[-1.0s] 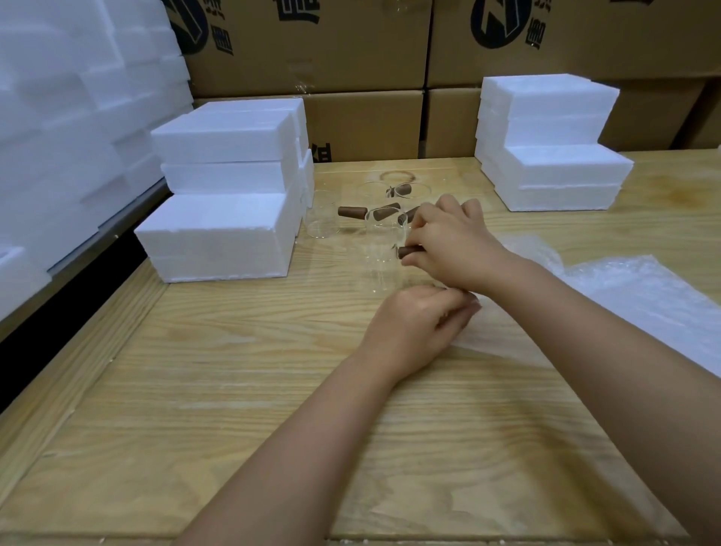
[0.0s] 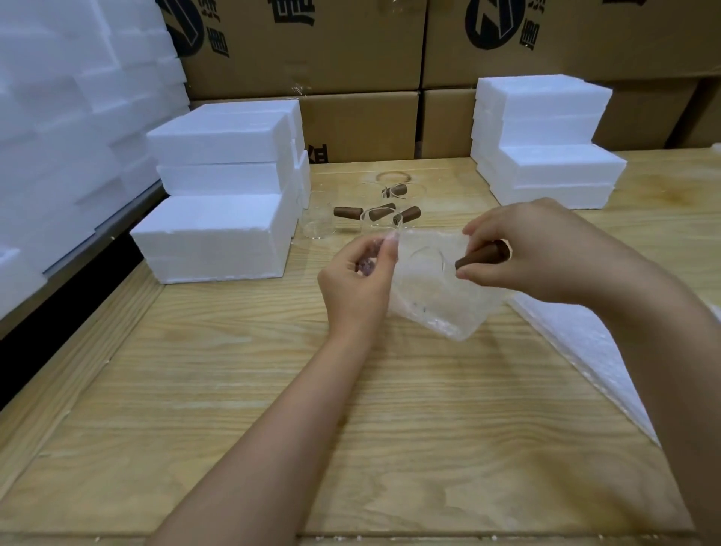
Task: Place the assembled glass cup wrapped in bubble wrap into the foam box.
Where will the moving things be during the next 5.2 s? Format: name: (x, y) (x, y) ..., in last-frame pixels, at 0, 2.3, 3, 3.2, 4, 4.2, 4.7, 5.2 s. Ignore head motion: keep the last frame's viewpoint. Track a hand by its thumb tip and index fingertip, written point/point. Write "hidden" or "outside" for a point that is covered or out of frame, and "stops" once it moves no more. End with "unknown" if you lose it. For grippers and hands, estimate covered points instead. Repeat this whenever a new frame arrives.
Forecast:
glass cup with wooden handle: (434, 276) (401, 270) (372, 256) (372, 254) (396, 250) (408, 255) (417, 283) (421, 284)
bubble wrap bag: (442, 287) (438, 265) (429, 237) (424, 232) (446, 199) (450, 209) (417, 260) (422, 275)
left hand: (393, 236)/(401, 242) (423, 243)/(405, 235) (369, 232)/(380, 231) (367, 234)/(379, 230) (401, 255)/(388, 236) (416, 274)/(401, 245) (419, 314)/(419, 262) (415, 282)/(425, 244)
right hand: (453, 267)/(466, 269) (435, 289)/(429, 299) (539, 207)/(487, 195) (483, 225)/(494, 195) (465, 191)/(478, 196) (490, 198)/(482, 204) (430, 263)/(423, 248) (416, 276)/(413, 251)

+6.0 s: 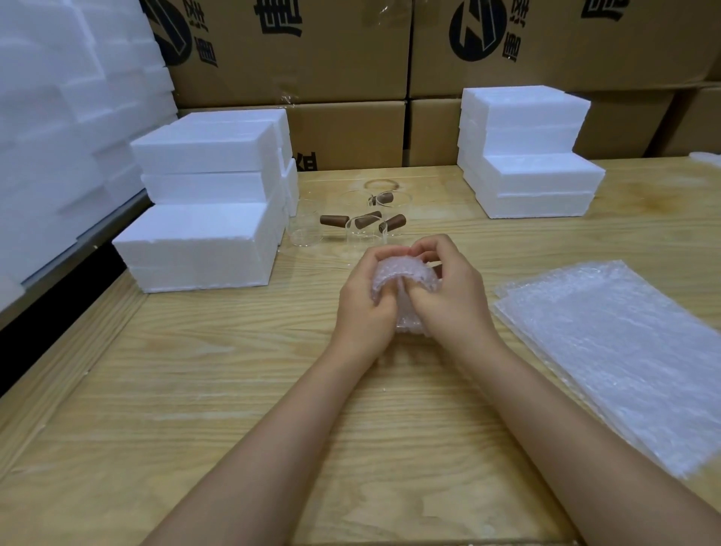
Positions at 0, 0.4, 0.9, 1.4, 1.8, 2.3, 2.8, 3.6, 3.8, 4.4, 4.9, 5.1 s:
glass cup with wooden handle: (402, 293) (401, 286) (410, 289) (398, 271) (395, 266) (354, 268) (317, 261) stops
bubble wrap bag: (402, 288) (401, 283) (410, 288) (405, 268) (404, 266) (361, 268) (321, 261) stops
white foam box base: (539, 173) (539, 173) (539, 173) (539, 173) (539, 173) (539, 173) (539, 173) (539, 173) (539, 173) (498, 188) (473, 216) (468, 219)
white foam box lid: (536, 205) (536, 205) (536, 205) (536, 205) (536, 205) (536, 205) (536, 205) (536, 205) (536, 205) (501, 220) (483, 265) (451, 256)
left hand: (396, 282)/(413, 253) (400, 286)/(407, 247) (423, 297)/(414, 245) (415, 289)/(384, 244) (387, 260)/(388, 253) (355, 294)/(340, 237) (315, 282)/(299, 240) (485, 204)/(458, 193) (488, 191)/(469, 179) (469, 214)/(441, 200) (424, 246)/(409, 236) (407, 228)/(412, 226)
right hand: (403, 276)/(408, 251) (407, 287)/(401, 249) (418, 278)/(412, 250) (438, 247)/(439, 241) (437, 246)/(435, 247) (404, 264)/(405, 243) (349, 271)/(349, 254) (591, 183)/(608, 198) (600, 166)/(610, 178) (563, 180)/(568, 200) (538, 217)/(544, 239) (530, 223)/(526, 223)

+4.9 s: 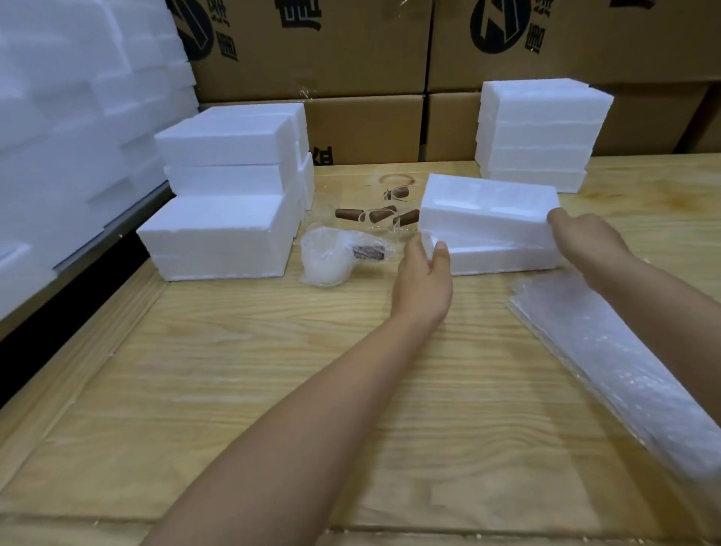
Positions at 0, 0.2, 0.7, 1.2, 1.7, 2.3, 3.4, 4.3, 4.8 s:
glass cup with wooden handle: (328, 257) (328, 257) (328, 257) (328, 257) (328, 257) (332, 256) (381, 243) (376, 218) (373, 236)
bubble wrap bag: (333, 256) (333, 256) (333, 256) (333, 256) (333, 256) (335, 255) (384, 243) (380, 217) (377, 236)
white foam box base: (490, 211) (484, 213) (493, 195) (418, 294) (399, 345) (396, 327) stops
white foam box lid: (499, 258) (466, 246) stops
left hand: (439, 240)/(424, 230) (422, 222)/(427, 220) (419, 209)/(419, 192) (337, 244)/(325, 292) (331, 311)/(312, 329) (336, 267)/(308, 227) (366, 232)/(354, 244) (345, 244)/(349, 201) (345, 251)/(337, 235)
right hand: (558, 212)/(563, 236) (548, 219)/(545, 218) (556, 217)/(560, 206) (510, 242)/(500, 246) (473, 300)/(481, 303) (368, 258)/(370, 241) (431, 242)/(428, 254) (427, 238)/(407, 218) (427, 253)/(413, 222)

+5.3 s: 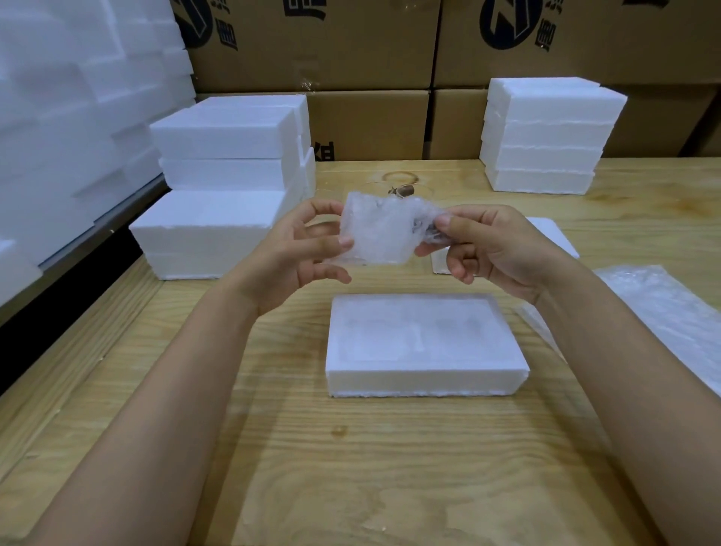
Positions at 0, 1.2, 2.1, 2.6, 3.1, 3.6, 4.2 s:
glass cup with wooden handle: (381, 230) (383, 315) (379, 304) (381, 303) (381, 303) (381, 303) hidden
bubble wrap bag: (386, 229) (387, 315) (384, 303) (389, 302) (389, 302) (389, 302) hidden
white foam box lid: (539, 236) (539, 236) (539, 236) (506, 241) (463, 142) (411, 183) (431, 289)
left hand: (354, 247)/(350, 216) (365, 347)/(388, 284) (392, 308)/(388, 252) (323, 251)/(339, 237) (317, 224)/(330, 217) (310, 213)/(322, 188) (342, 306)/(344, 256)
right hand: (435, 223)/(416, 229) (429, 320)/(432, 307) (424, 320)/(425, 297) (507, 257)/(493, 245) (474, 187)/(481, 161) (489, 209)/(449, 178) (506, 273)/(466, 251)

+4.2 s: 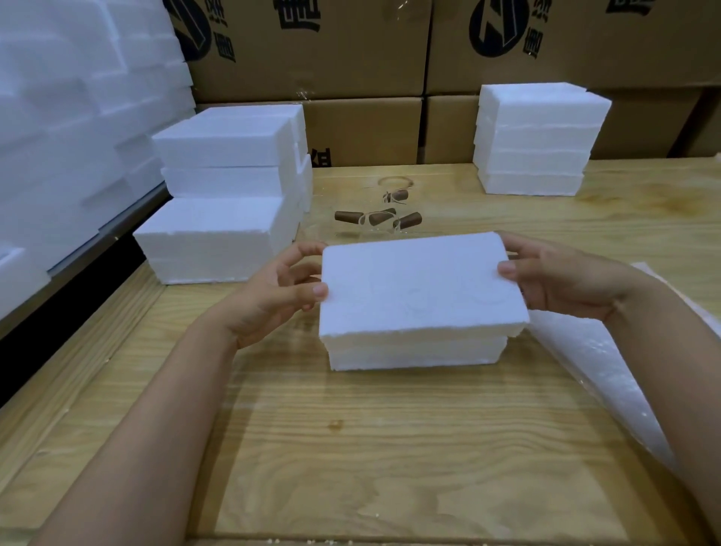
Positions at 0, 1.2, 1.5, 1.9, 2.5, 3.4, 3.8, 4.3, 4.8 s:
white foam box base: (416, 350) (415, 349) (411, 340) (414, 301) (393, 325) (204, 213) stops
white foam box lid: (420, 288) (417, 293) (412, 284) (411, 249) (392, 265) (198, 167) stops
left hand: (336, 305)/(338, 259) (356, 364)/(354, 273) (346, 350)/(349, 257) (339, 299)/(356, 248) (334, 291)/(308, 219) (106, 153)/(141, 143) (84, 146)/(71, 135) (374, 255)/(345, 232) (398, 243)/(358, 216)
right hand: (492, 272)/(455, 252) (466, 373)/(475, 280) (464, 359)/(467, 261) (488, 279)/(470, 231) (462, 314)/(466, 231) (240, 204)/(270, 130) (241, 204)/(283, 134) (461, 257)/(448, 266) (447, 256)/(436, 264)

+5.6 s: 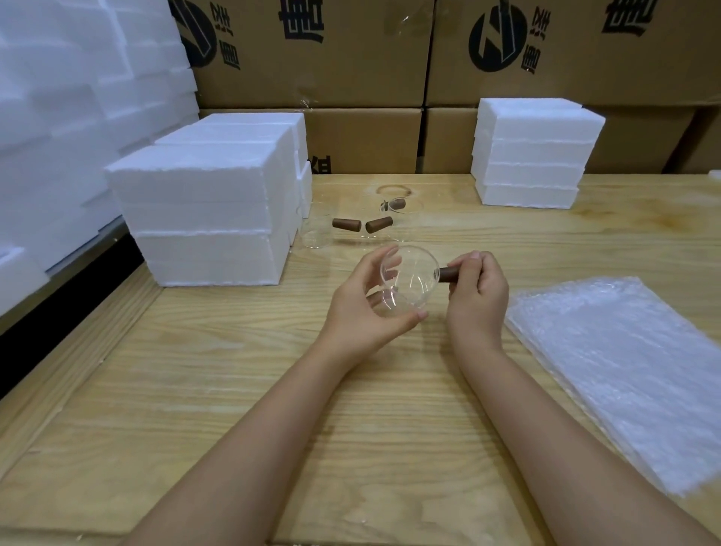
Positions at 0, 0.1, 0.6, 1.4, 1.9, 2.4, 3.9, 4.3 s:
glass cup with wooden handle: (408, 277) (400, 279) (405, 287) (379, 273) (381, 275) (394, 283) (387, 266) (388, 271)
left hand: (423, 314)/(398, 248) (423, 311)/(395, 249) (410, 316)/(397, 253) (399, 299)/(374, 247) (401, 295)/(377, 246) (402, 307)/(391, 253) (413, 299)/(373, 220) (418, 300)/(388, 241)
right hand: (473, 254)/(450, 269) (468, 255)/(446, 268) (413, 249)/(453, 253) (370, 299)/(383, 240) (403, 257)/(388, 243) (362, 281)/(408, 257) (440, 242)/(423, 264) (435, 245)/(426, 267)

